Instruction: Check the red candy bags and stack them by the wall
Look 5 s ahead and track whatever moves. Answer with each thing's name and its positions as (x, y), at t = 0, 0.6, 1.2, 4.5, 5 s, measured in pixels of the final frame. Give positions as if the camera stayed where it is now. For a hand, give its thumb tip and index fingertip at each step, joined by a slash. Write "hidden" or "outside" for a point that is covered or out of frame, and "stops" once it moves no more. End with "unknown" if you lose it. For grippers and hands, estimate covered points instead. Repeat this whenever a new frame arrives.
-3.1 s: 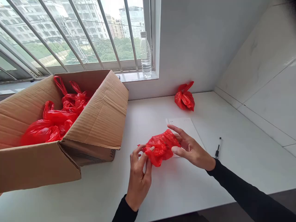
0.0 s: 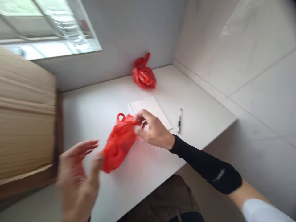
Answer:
red plastic candy bag: (119, 142) (106, 151) (112, 171) (90, 164) (90, 168)
right hand: (133, 129)/(134, 124) (139, 121)/(136, 126) (113, 165)/(116, 167) (101, 137)/(102, 140) (103, 135)/(103, 137)

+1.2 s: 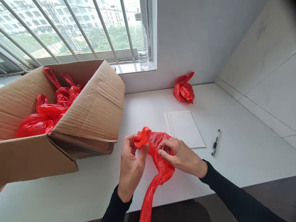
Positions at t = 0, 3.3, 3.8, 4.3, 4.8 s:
red plastic candy bag: (160, 155) (138, 146) (137, 148) (136, 150) (156, 150)
right hand: (159, 152)/(160, 155) (149, 129)/(147, 131) (150, 128)/(148, 129) (147, 151)/(152, 155) (175, 148)/(174, 153)

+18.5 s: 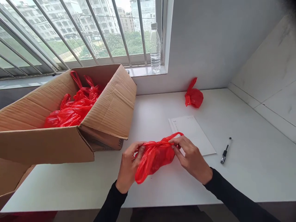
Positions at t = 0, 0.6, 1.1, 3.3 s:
red plastic candy bag: (156, 156) (155, 151) (162, 150) (156, 157)
left hand: (146, 147)/(150, 145) (138, 144)/(142, 140) (146, 144)/(148, 143) (146, 157)/(146, 152)
right hand: (175, 146)/(170, 144) (175, 142)/(173, 142) (180, 140)/(181, 145) unknown

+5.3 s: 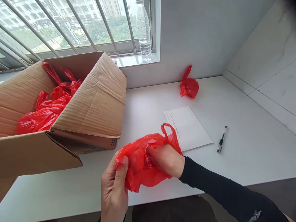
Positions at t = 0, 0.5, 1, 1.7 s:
red plastic candy bag: (146, 162) (143, 163) (146, 163) (156, 165)
left hand: (125, 159)/(133, 154) (122, 161)/(127, 157) (121, 163)/(129, 163) (130, 165)/(141, 160)
right hand: (153, 156)/(153, 160) (151, 150)/(154, 155) (155, 151)/(153, 155) (170, 154)/(168, 160)

